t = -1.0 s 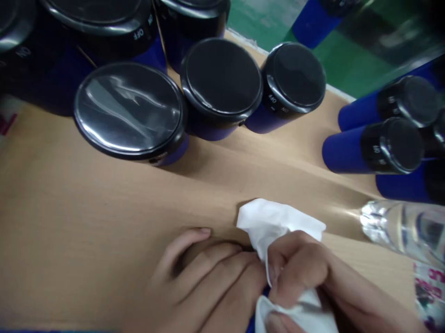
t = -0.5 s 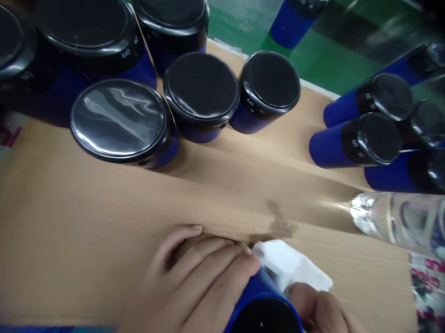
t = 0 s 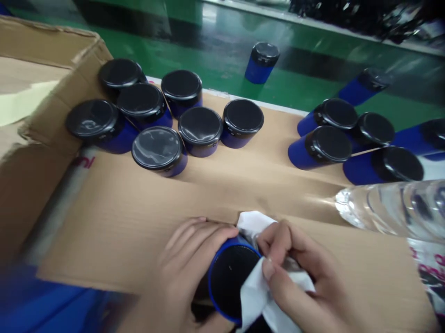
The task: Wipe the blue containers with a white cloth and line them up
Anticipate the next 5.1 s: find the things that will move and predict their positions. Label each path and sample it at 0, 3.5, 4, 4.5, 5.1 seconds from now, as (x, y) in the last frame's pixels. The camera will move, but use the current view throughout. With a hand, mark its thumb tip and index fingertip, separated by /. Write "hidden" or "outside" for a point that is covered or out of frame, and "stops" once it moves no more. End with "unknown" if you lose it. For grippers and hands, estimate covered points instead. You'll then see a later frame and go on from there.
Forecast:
white cloth: (268, 277) hidden hidden (265, 214) (289, 228)
blue container with black lid: (233, 277) (177, 46) stops
blue container with black lid: (262, 62) (271, 23) (330, 68) (300, 144) (321, 201)
blue container with black lid: (364, 86) (364, 86) (345, 63) (310, 103) (296, 109)
left hand: (242, 283)/(245, 232) (260, 59)/(258, 47) (336, 82)/(340, 65) (314, 131)/(307, 96) (273, 207)/(302, 189)

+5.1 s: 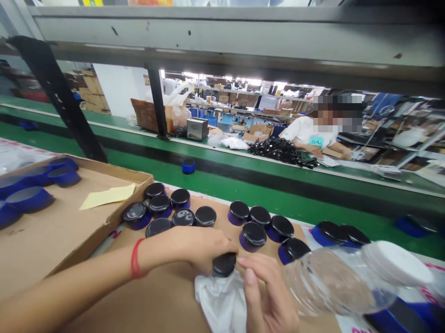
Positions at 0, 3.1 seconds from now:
blue container with black lid: (224, 264) (218, 252)
left hand: (211, 271)/(233, 263) (225, 252)/(223, 225)

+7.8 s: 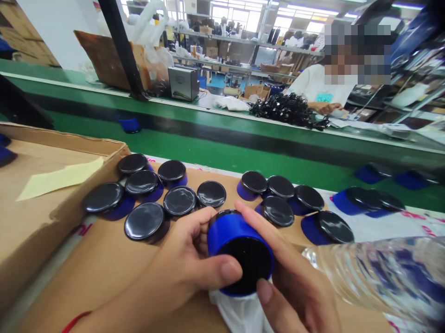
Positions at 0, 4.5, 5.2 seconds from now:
blue container with black lid: (238, 253) (244, 275) (250, 281)
left hand: (242, 275)/(235, 241) (264, 305)/(258, 233) outside/(270, 248)
right hand: (251, 272)/(248, 220) (344, 324)/(343, 301) (305, 288)/(297, 280)

